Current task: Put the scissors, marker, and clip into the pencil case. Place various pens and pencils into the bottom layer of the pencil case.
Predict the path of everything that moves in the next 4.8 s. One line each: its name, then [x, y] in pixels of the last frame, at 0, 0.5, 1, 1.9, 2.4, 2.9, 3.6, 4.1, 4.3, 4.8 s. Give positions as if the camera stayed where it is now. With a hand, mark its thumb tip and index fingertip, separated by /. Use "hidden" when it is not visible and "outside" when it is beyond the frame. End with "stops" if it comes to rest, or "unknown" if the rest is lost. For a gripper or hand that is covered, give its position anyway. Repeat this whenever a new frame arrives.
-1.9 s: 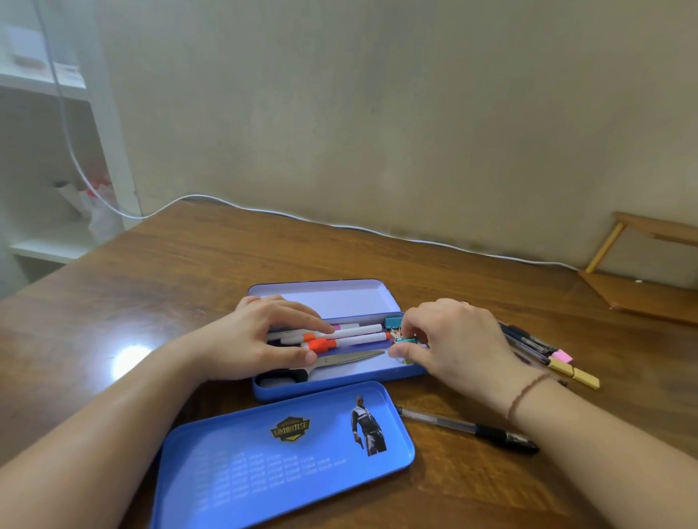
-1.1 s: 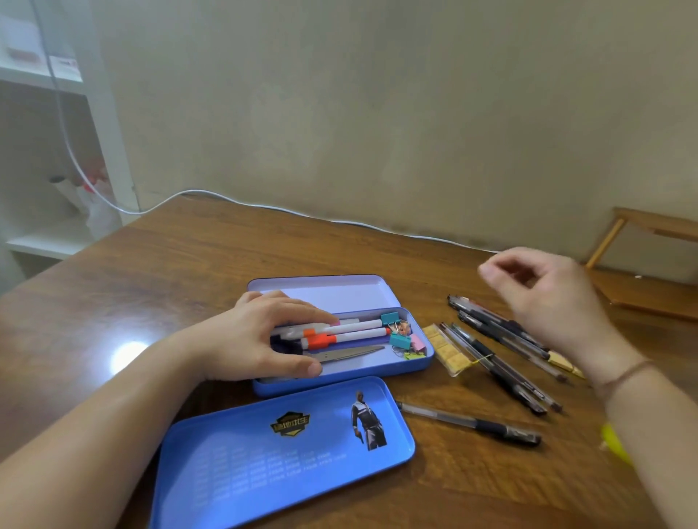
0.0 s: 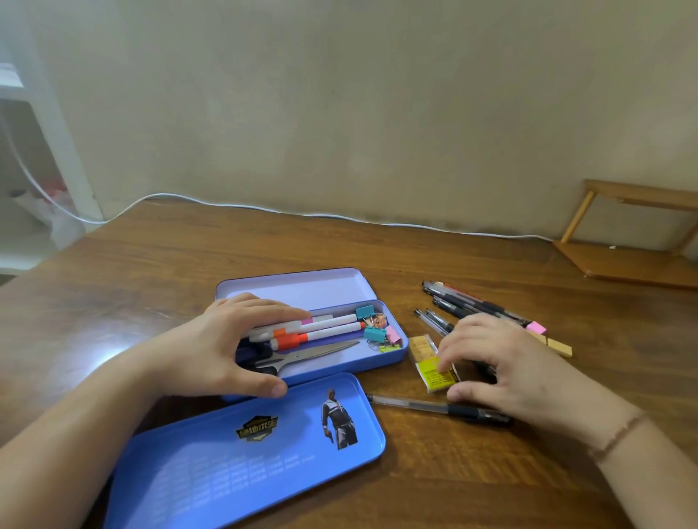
blue hinged pencil case: [311, 333] [311, 333] [311, 333] [311, 333] [306, 329] [296, 296] stops
blue metal tray: [249, 455] [249, 455] [249, 455] [249, 455] [249, 455] [249, 455] [254, 458] [479, 451] [480, 447] [468, 450]
clear and yellow lead case: [431, 363] [428, 345] [418, 311] [334, 335] [324, 356] [314, 311] stops
black gel pen: [441, 409] [441, 409] [441, 409] [441, 409] [441, 409] [441, 409] [477, 421] [487, 348] [473, 424] [434, 407]
left hand: [288, 390]/[311, 315] [286, 371]/[308, 317] [300, 368]/[318, 298] [294, 398]/[317, 299] [293, 387]/[314, 297] [283, 338]/[275, 282] [204, 426]/[204, 419] [406, 412]/[403, 401] [366, 382]/[391, 380] [406, 418]/[421, 399]
right hand: [442, 393]/[435, 370] [444, 361]/[431, 353] [437, 275]/[417, 255] [343, 315]/[343, 313] [315, 362]/[319, 354] [407, 286]/[408, 282] [479, 422]/[482, 407] [517, 342]/[498, 348] [486, 405]/[492, 395] [470, 359]/[466, 354]

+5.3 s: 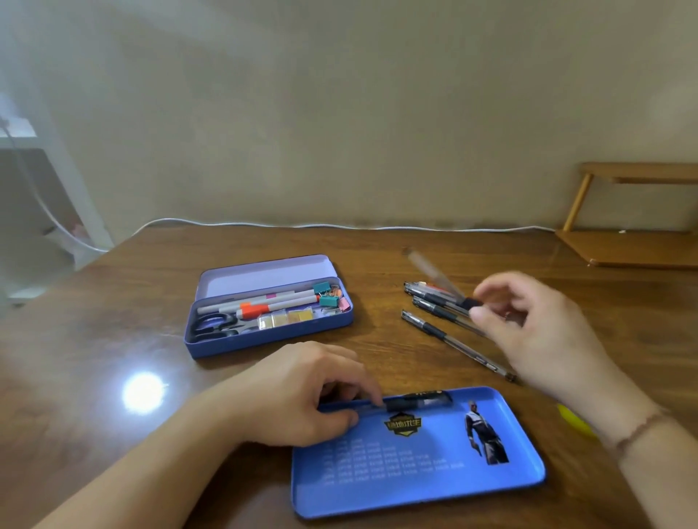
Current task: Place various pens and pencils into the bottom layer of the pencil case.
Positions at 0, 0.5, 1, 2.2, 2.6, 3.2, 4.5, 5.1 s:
blue metal tray: [414, 452] [395, 457] [416, 450] [406, 448] [405, 448] [407, 450] [405, 443] [398, 434]
black gel pen: [387, 405] [390, 423] [398, 423] [382, 402] [386, 401] [378, 387] stops
black gel pen: [456, 294] [431, 329] [449, 298] [379, 412] [384, 410] [379, 412] [389, 410] hidden
black gel pen: [457, 345] [457, 345] [457, 345] [457, 345] [443, 343] [478, 344] hidden [381, 400]
black gel pen: hidden hidden [451, 315] [451, 315] [451, 315] [451, 315] [433, 299] [427, 315]
left hand: [361, 417]/[386, 402] [394, 376]/[381, 381] [374, 425]/[379, 396] [366, 427]/[377, 401] [365, 430]/[354, 403] [364, 435]/[341, 405] [364, 410]/[388, 402] [362, 415]/[385, 389]
right hand: [469, 307]/[467, 295] [389, 376]/[381, 333] [513, 288]/[499, 286] [424, 390]/[425, 364] [461, 348]/[464, 353] [439, 365]/[428, 366] [492, 309]/[495, 315] [489, 320]/[497, 327]

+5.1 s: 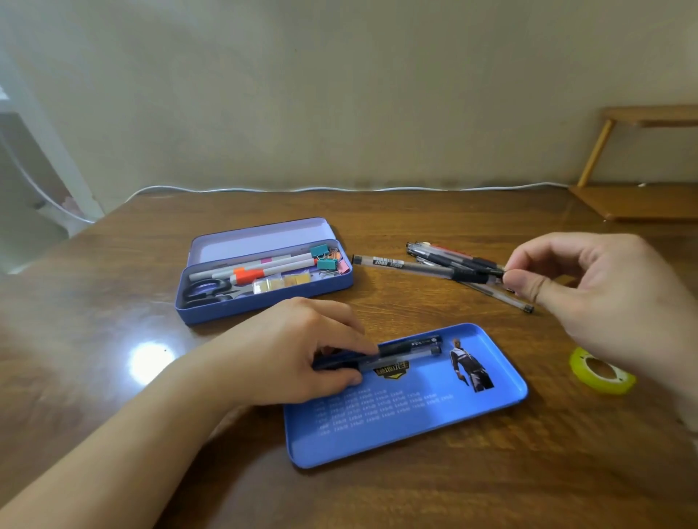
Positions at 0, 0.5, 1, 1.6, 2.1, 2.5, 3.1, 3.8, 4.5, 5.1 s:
black gel pen: [431, 269] [410, 364] [365, 373] [381, 368] stops
black gel pen: [480, 287] [480, 287] [480, 287] [469, 280] [413, 372] [367, 385] [376, 377] [385, 375] hidden hidden
black gel pen: hidden [451, 267] [451, 267] [451, 267] [451, 267] [451, 267] [451, 267] [453, 269] [375, 373] [378, 390]
left hand: [363, 376]/[386, 350] [365, 363]/[374, 353] [362, 361]/[372, 356] [372, 383]/[380, 354] [374, 379]/[368, 361] [367, 374]/[367, 361] [369, 391]/[367, 364] [373, 385]/[385, 354] [371, 380]/[381, 374] [373, 396]/[373, 385]
right hand: [499, 274]/[508, 280] [467, 346]/[478, 346] [412, 345]/[424, 335] [492, 288]/[499, 285] [473, 350]/[472, 357] [430, 373]/[434, 373] [458, 293]/[461, 292] [488, 262]/[489, 264] [422, 378]/[360, 351] [383, 402]/[381, 370]

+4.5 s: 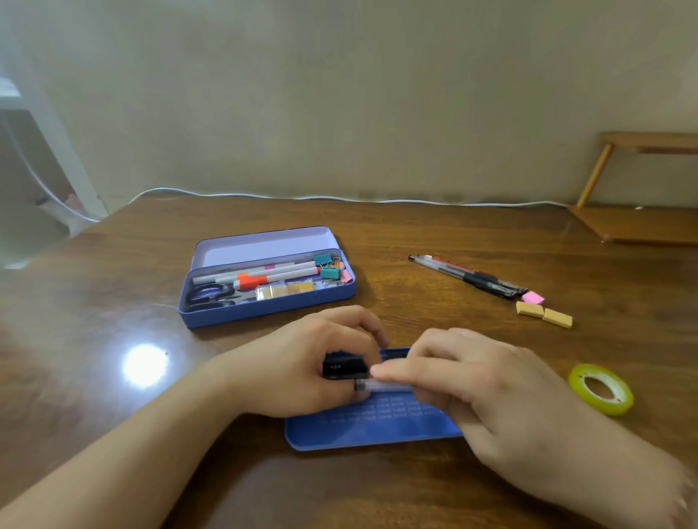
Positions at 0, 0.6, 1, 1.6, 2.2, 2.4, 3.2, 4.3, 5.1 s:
blue metal tray: [393, 406] [392, 401] [396, 398] [402, 396] [416, 393] [416, 393] [416, 393] [417, 388] [411, 390]
black gel pen: [387, 386] [385, 403] [397, 404] [389, 394] [389, 387] stops
black gel pen: [466, 277] [466, 277] [466, 277] [466, 277] [520, 251] hidden [381, 306] [401, 399] [383, 397]
black gel pen: [476, 275] [476, 275] [476, 275] [476, 275] [476, 275] [476, 275] [476, 275] [476, 275] [393, 373]
left hand: [372, 392]/[383, 386] [373, 407]/[374, 397] [366, 407]/[371, 396] [367, 401]/[372, 389] [402, 361]/[399, 342] [390, 300]/[403, 284] [374, 300]/[343, 259] [383, 421]/[400, 364] [322, 302]/[344, 295]
right hand: [424, 392]/[364, 362] [384, 414]/[382, 382] [440, 404]/[437, 396] [453, 302]/[452, 292] [547, 218]/[572, 188] [490, 290]/[487, 224] [405, 345]/[392, 331] [472, 286]/[474, 269] [452, 358]/[454, 365]

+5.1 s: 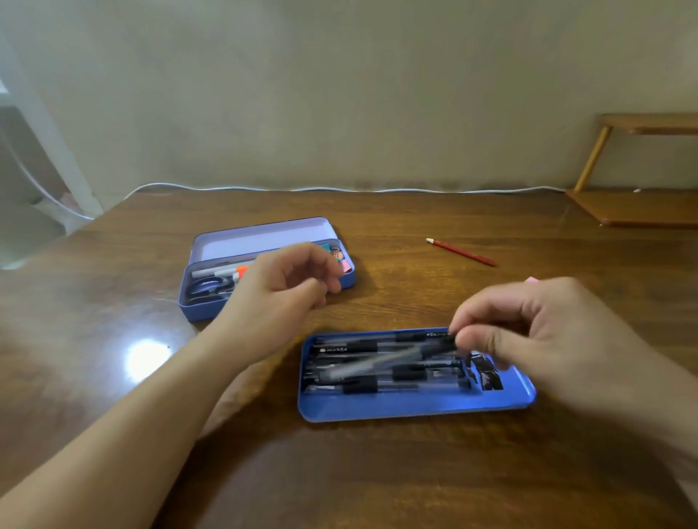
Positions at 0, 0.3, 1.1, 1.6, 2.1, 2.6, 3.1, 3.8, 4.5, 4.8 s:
black gel pen: [395, 358] [381, 396] [395, 391] [395, 391] [395, 391] [395, 391] [395, 391] [395, 391] [386, 394] [397, 386]
red pencil: [461, 252] [461, 252] [465, 252] [415, 314] [426, 369] [392, 397] [414, 397] stops
left hand: [322, 291]/[344, 283] [375, 356]/[381, 341] [371, 431]/[401, 333] [382, 396]/[394, 320] [393, 395]/[399, 345] [384, 370]/[395, 320] [395, 429]/[416, 322] [356, 389]/[388, 320] [324, 341]/[349, 324] [368, 390]/[391, 310]
right hand: [453, 341]/[455, 348] [420, 384]/[428, 380] [469, 263]/[483, 243] [450, 326]/[451, 328] [463, 367]/[470, 370] [423, 405]/[415, 381] [452, 328]/[434, 321] [455, 366]/[478, 366] [449, 374]/[470, 374] [454, 329]/[434, 308]

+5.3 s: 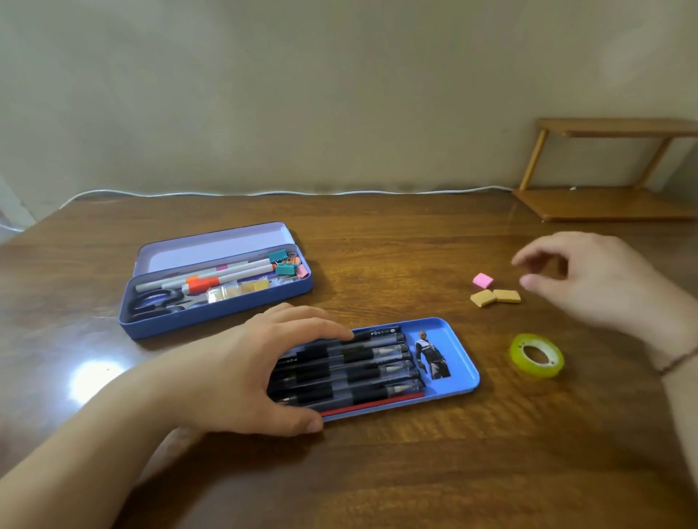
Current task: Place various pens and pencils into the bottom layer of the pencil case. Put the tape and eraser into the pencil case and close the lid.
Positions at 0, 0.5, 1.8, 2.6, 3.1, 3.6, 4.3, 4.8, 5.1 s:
blue metal tray: [368, 371] [363, 369] [358, 367] [357, 367] [356, 364] [357, 367] [349, 361] stops
yellow-green tape roll: [537, 356] [450, 325] [407, 336] stops
tan eraser: [483, 298] hidden [425, 357] [408, 364] stops
tan eraser: [507, 296] [507, 296] [507, 296] [507, 296] [444, 350] [435, 369] stops
pink eraser: [483, 280] [483, 280] [483, 280] [483, 280] [483, 280] [483, 280] [420, 368] [417, 372] [424, 358]
left hand: [328, 434]/[364, 337] [333, 443]/[367, 332] [329, 434]/[361, 335] [326, 432]/[358, 334] [324, 427]/[354, 332] [325, 428]/[354, 334] [321, 419]/[348, 329] stops
right hand: [512, 277]/[506, 266] [438, 347]/[423, 310] [424, 345]/[420, 353] [479, 313]/[472, 289] [445, 335]/[435, 339] [456, 294]/[446, 277] [415, 383]/[404, 371] [414, 376]/[395, 355] [421, 363]/[412, 353]

